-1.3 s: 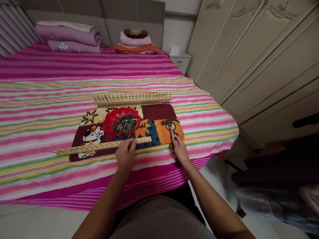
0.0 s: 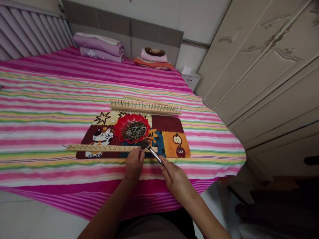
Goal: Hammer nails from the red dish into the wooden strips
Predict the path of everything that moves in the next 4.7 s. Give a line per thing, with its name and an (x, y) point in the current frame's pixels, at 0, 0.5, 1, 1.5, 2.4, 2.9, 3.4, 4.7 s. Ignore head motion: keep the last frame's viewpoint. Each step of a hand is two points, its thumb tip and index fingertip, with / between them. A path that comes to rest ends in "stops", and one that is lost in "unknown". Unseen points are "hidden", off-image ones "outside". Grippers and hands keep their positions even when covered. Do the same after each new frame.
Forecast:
claw hammer with black grip: (158, 158) (167, 155) (182, 147) (182, 147) (182, 147) (182, 146) (183, 147) (161, 156)
small metal nail: hidden hidden hidden hidden (144, 142) (147, 147) stops
left hand: (142, 150)/(143, 150) (142, 150)/(143, 150) (133, 138)/(133, 138) (137, 134)/(136, 136) (146, 143)/(144, 143) (147, 148)/(147, 147) stops
right hand: (163, 168)/(158, 155) (169, 161)/(166, 150) (180, 145)/(179, 145) (181, 146)/(179, 145) (181, 146)/(179, 144) (181, 147)/(178, 144) (181, 147)/(178, 144) (165, 166)/(161, 154)

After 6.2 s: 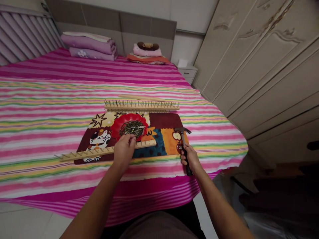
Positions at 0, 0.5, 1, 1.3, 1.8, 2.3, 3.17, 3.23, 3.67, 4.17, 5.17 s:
claw hammer with black grip: (184, 149) (184, 148) (184, 148) (184, 149) (184, 147) (185, 147) (185, 147) (185, 148) (185, 148) (182, 149) (172, 152)
small metal nail: hidden hidden (129, 123) (125, 125) (145, 135) (154, 137) (148, 147) stops
left hand: (134, 137)/(136, 137) (133, 131)/(132, 131) (130, 125)/(129, 126) (126, 124)/(124, 124) (144, 133)/(141, 132) (151, 138)/(151, 138) (148, 149)/(148, 148) (149, 149)/(149, 148) stops
right hand: (183, 145)/(183, 144) (182, 144)/(183, 144) (182, 144)/(183, 144) (183, 145)/(183, 144) (183, 145)/(183, 144) (183, 145)/(183, 144) (184, 144)/(184, 145) (184, 144)/(184, 144) (184, 145)/(183, 144) (181, 154)/(180, 148) (175, 159)/(170, 148)

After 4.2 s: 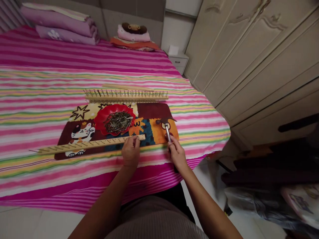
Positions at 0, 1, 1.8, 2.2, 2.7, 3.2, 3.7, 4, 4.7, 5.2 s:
claw hammer with black grip: (169, 138) (157, 141) (173, 136) stops
small metal nail: hidden hidden hidden hidden hidden (119, 120) (124, 129) (122, 128) (117, 127) (139, 137)
left hand: (137, 138)/(138, 137) (136, 138)/(138, 138) (123, 126)/(125, 127) (124, 125)/(124, 127) (124, 121)/(125, 123) (121, 122)/(119, 120) (126, 130)/(123, 127) (122, 128)/(117, 125) (116, 125)/(113, 125) (140, 137)/(138, 137)
right hand: (168, 142)/(167, 137) (161, 148)/(156, 137) (172, 133)/(173, 132) stops

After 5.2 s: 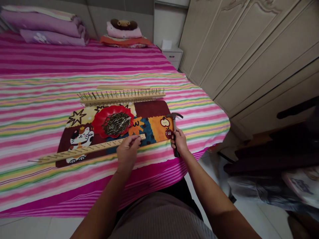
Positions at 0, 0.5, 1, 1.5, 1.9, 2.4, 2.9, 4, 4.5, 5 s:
claw hammer with black grip: (175, 132) (174, 132) (175, 131) (161, 139) (160, 140) (176, 128) stops
wooden strip with nails: (95, 147) (94, 148) (94, 147) (92, 148) (92, 149) (89, 149) (99, 147) (81, 194) (116, 217) (127, 156)
left hand: (140, 138)/(139, 137) (140, 137)/(140, 135) (141, 137)/(141, 136) (142, 137)/(144, 137) (142, 138)/(144, 138) (142, 138)/(144, 136) (128, 163)/(130, 160) (61, 210)/(84, 189) (106, 219)/outside (64, 180)/(62, 181)
right hand: (174, 131)/(174, 130) (174, 131)/(174, 130) (174, 130)/(173, 129) (163, 148)/(158, 138) (164, 149)/(157, 137) (176, 133)/(174, 125) (146, 141)/(141, 129) (130, 180)/(128, 172) (151, 164)/(148, 162) (159, 145)/(163, 148)

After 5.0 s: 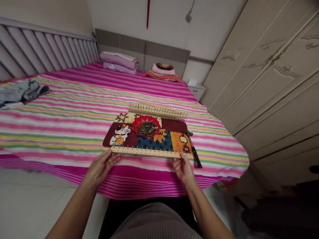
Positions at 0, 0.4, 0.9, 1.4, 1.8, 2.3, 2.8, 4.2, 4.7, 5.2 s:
wooden strip with nails: (151, 152) (149, 146) (152, 147) (153, 147) (154, 149) (150, 148) (149, 148) (147, 149) (153, 149) (152, 149)
left hand: (111, 152)/(112, 151) (113, 141)/(113, 141) (116, 145)/(118, 143) (119, 146)/(119, 142) (120, 147)/(122, 143) (120, 146)/(119, 145) unknown
right hand: (179, 151)/(181, 156) (180, 146)/(182, 146) (181, 144)/(183, 142) (181, 148)/(183, 143) (183, 149)/(184, 145) (183, 149)/(184, 144) (187, 150)/(187, 145) (186, 153)/(186, 147) (186, 154)/(186, 149) unknown

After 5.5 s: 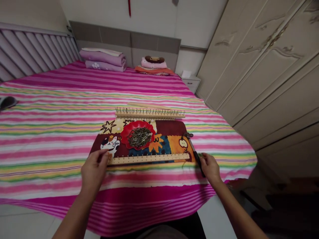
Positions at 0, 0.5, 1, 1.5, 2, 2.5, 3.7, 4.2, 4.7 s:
claw hammer with black grip: (194, 151) (195, 152) (208, 158) (181, 174) (173, 180) (131, 180) (174, 171) (195, 165) (194, 162)
small metal nail: hidden hidden (113, 139) (105, 162) (107, 162) (108, 163) (107, 162) hidden hidden
left hand: (107, 153)/(107, 151) (133, 144)/(134, 145) (116, 142)/(113, 141) (106, 162)/(102, 163) (107, 162)/(105, 163) (107, 165)/(108, 164) (109, 164)/(108, 162) (112, 164)/(109, 162) (105, 164)/(103, 158)
right hand: (201, 157)/(200, 155) (193, 153)/(192, 150) (203, 156)/(203, 157) (177, 179)/(178, 178) (171, 186)/(171, 187) (136, 185)/(129, 172) (170, 175)/(171, 169) (188, 161)/(191, 162) (188, 159)/(191, 159)

